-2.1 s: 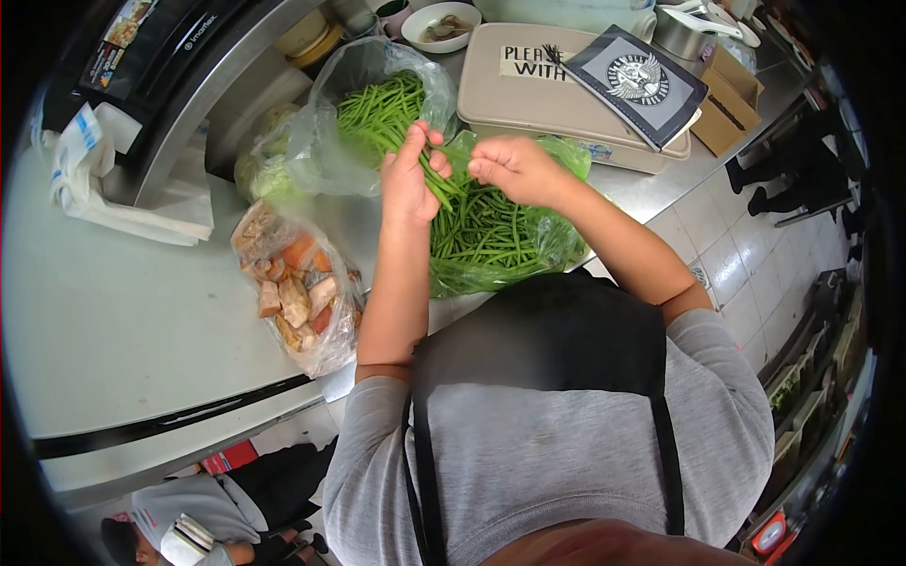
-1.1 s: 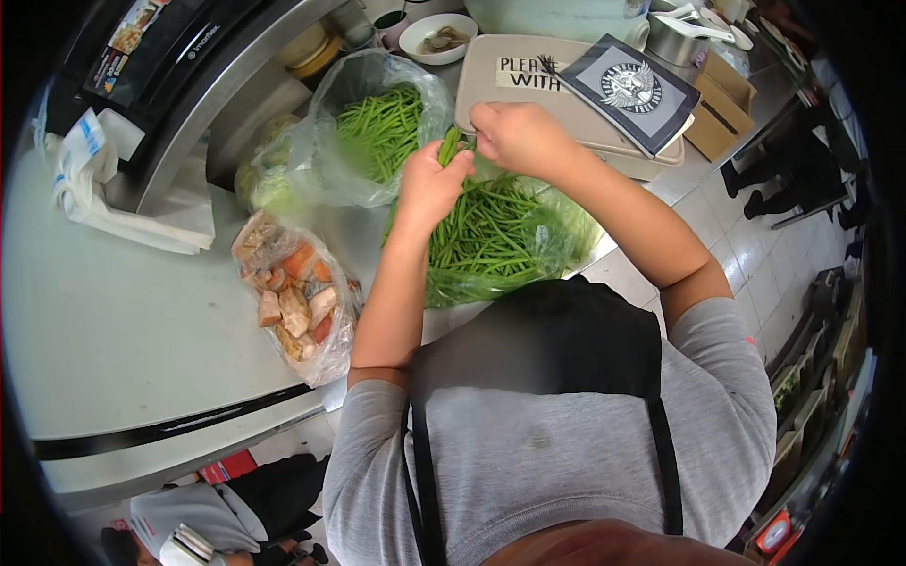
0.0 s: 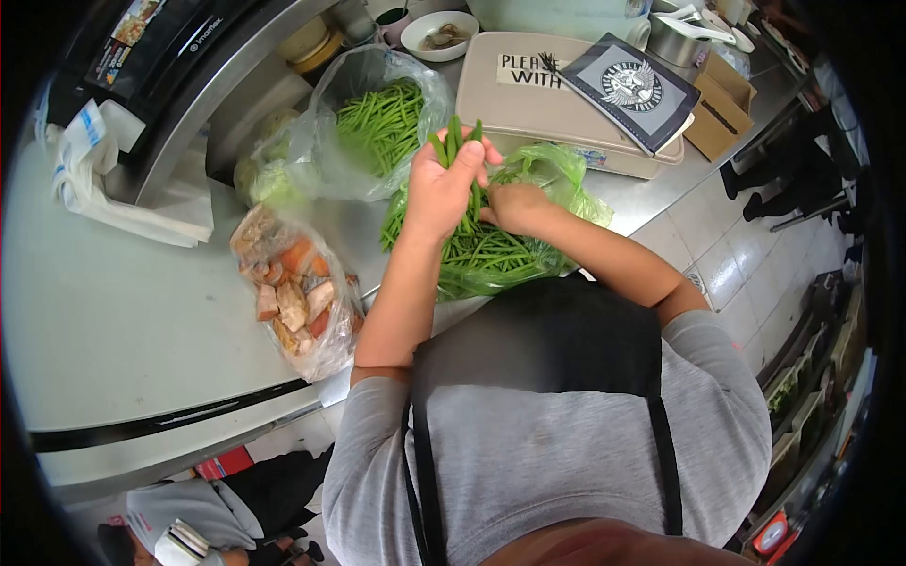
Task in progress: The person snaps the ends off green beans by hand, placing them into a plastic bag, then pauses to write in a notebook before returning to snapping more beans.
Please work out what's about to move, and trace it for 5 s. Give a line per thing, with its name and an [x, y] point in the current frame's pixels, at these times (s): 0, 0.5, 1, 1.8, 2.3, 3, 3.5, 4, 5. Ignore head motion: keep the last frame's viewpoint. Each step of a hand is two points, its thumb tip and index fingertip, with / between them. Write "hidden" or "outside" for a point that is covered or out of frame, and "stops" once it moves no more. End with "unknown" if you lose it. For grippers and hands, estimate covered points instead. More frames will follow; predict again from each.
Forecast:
bunch of green beans: [457, 163] [459, 180] [466, 172] [404, 178] [462, 187] [423, 182] [402, 197] [415, 198] [429, 192]
left hand: [478, 141]/[486, 141] [486, 170]/[481, 167] [491, 166]/[489, 163] [376, 144]/[385, 150] [486, 170]/[480, 170] [424, 137]/[423, 137] [371, 155]/[378, 159] [419, 160]/[412, 161] [428, 146]/[434, 150]
right hand: [484, 214]/[499, 203] [482, 160]/[486, 160] [486, 147]/[501, 147] [491, 198]/[492, 203] [477, 151]/[477, 149] [486, 161]/[490, 166] [473, 132]/[470, 141] [463, 207]/[464, 202] [484, 131]/[480, 135]

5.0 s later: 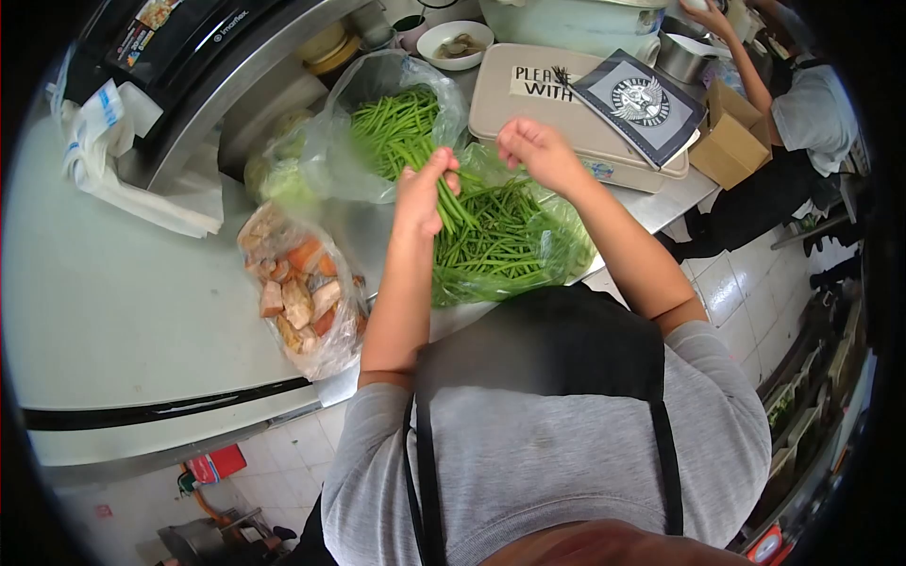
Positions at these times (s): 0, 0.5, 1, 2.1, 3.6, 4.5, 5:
bunch of green beans: [443, 195] [427, 198] [410, 200] [442, 198] [453, 199] [494, 196] [480, 182]
left hand: [445, 150]/[449, 155] [414, 153]/[422, 156] [400, 164]/[398, 167] [438, 155]/[442, 154] [463, 205]/[450, 198] [510, 207]/[495, 195] [501, 168]/[496, 164]
right hand: [499, 139]/[495, 143] [474, 165]/[476, 179] [466, 246]/[467, 236] [500, 176]/[505, 175] [492, 194]/[495, 185] [536, 195]/[538, 188] [533, 176]/[529, 185]

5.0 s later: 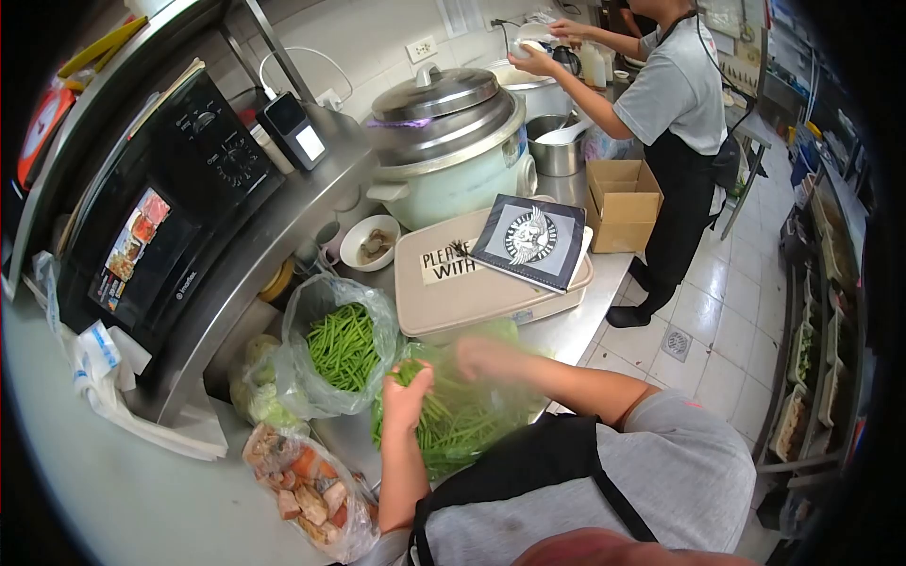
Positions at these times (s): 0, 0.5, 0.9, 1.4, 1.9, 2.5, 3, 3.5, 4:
bunch of green beans: [416, 385] [404, 389] [409, 402] [412, 385] [317, 315] hidden hidden hidden hidden
small bunch of green beans: hidden hidden hidden hidden hidden hidden [431, 399] [449, 395] [407, 384]
left hand: [428, 369]/[424, 366] [400, 363]/[395, 360] [402, 370]/[402, 373] [425, 369]/[421, 365] [323, 313]/[312, 307] [375, 340]/[367, 330] [438, 395]/[438, 391] [457, 396]/[456, 392] [411, 369]/[413, 369]
right hand: [456, 362]/[457, 369] [451, 376]/[450, 376] [452, 376]/[459, 374] [450, 343]/[454, 347] [469, 367]/[470, 367] [450, 387]/[447, 375] [455, 391]/[457, 384] [468, 383]/[468, 380] [443, 381]/[440, 379]

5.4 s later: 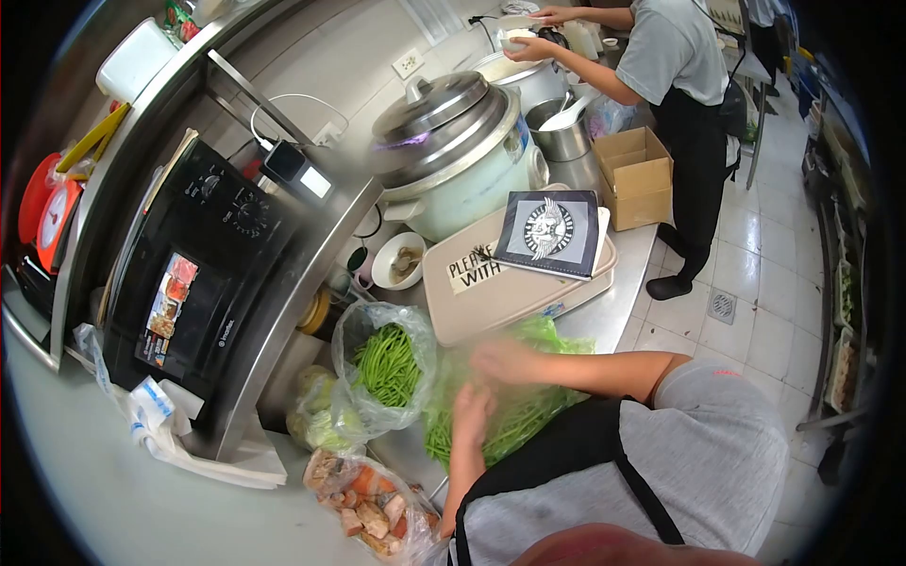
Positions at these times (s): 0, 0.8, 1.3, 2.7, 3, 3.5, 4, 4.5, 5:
small bunch of green beans: [478, 393] [472, 396] [459, 401] hidden hidden hidden hidden hidden hidden
left hand: [486, 386]/[490, 381] [476, 388]/[484, 390] [447, 382]/[453, 381] [377, 367]/[361, 364] [400, 363]/[393, 352] [440, 378]/[456, 368] [485, 387]/[490, 392] [472, 363]/[481, 375] [457, 362]/[468, 376]
right hand: [477, 365]/[475, 364] [484, 384]/[483, 387] [487, 395]/[489, 401] [524, 378]/[523, 377] [500, 365]/[500, 360] [491, 377]/[490, 372] [502, 384]/[506, 377] [493, 363]/[493, 366] [497, 319]/[501, 321]

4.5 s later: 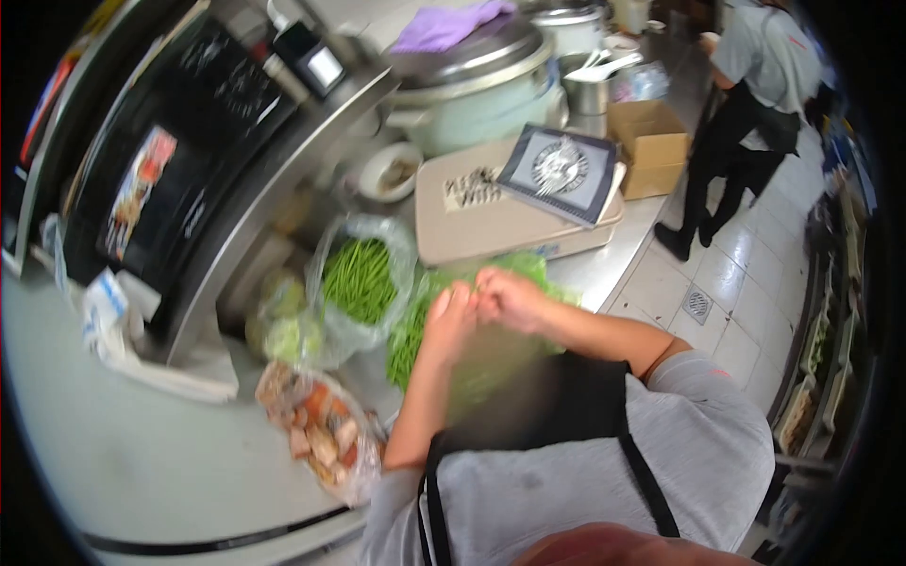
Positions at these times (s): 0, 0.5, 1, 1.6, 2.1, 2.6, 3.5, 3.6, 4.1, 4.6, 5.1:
small bunch of green beans: [464, 300] [452, 318] [432, 320] [444, 317] [431, 317] [446, 323] [442, 327] [443, 326] [453, 333] [433, 339] [435, 329]
left hand: [461, 284]/[467, 299] [444, 279]/[454, 297] [378, 286]/[396, 306] [391, 290]/[415, 309] [372, 303]/[402, 315] [396, 297]/[425, 316] [453, 318]/[456, 326] [451, 316]/[457, 326] [463, 319]/[470, 336] [423, 303]/[437, 319] [417, 296]/[437, 305]
right hand: [482, 289]/[482, 291] [496, 242]/[498, 245] [463, 334]/[473, 333] [457, 307]/[465, 318] [472, 293]/[480, 309] [470, 324]/[470, 324] [474, 320]/[477, 314] [472, 313]/[475, 307] [471, 311]/[473, 305] [470, 303]/[476, 304] [461, 319]/[467, 315]

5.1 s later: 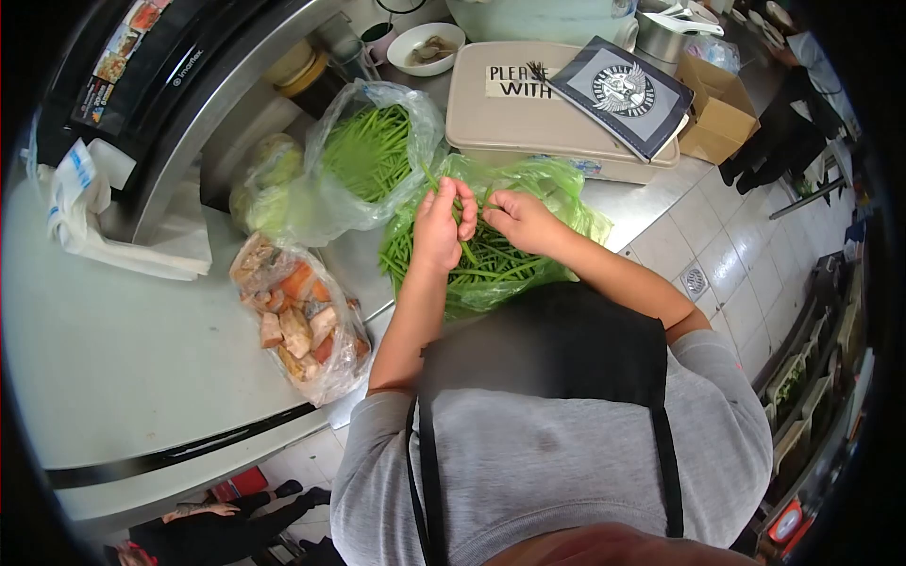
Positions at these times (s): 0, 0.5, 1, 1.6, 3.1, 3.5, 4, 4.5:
small bunch of green beans: [456, 219] [472, 214] [491, 212] [464, 211] [430, 194] [460, 199] [473, 199] [441, 210]
left hand: [443, 176]/[463, 192] [476, 191]/[491, 203] [507, 212]/[514, 217] [480, 205]/[488, 216] [436, 179]/[440, 174] [479, 194]/[475, 187] [477, 199]/[464, 192] [424, 167]/[439, 172]
right hand: [486, 215]/[492, 213] [507, 197]/[505, 201] [497, 195]/[486, 196] [511, 186]/[513, 195] [497, 251]/[503, 237] [505, 186]/[496, 175] [512, 198]/[518, 192] [491, 212]/[496, 210]

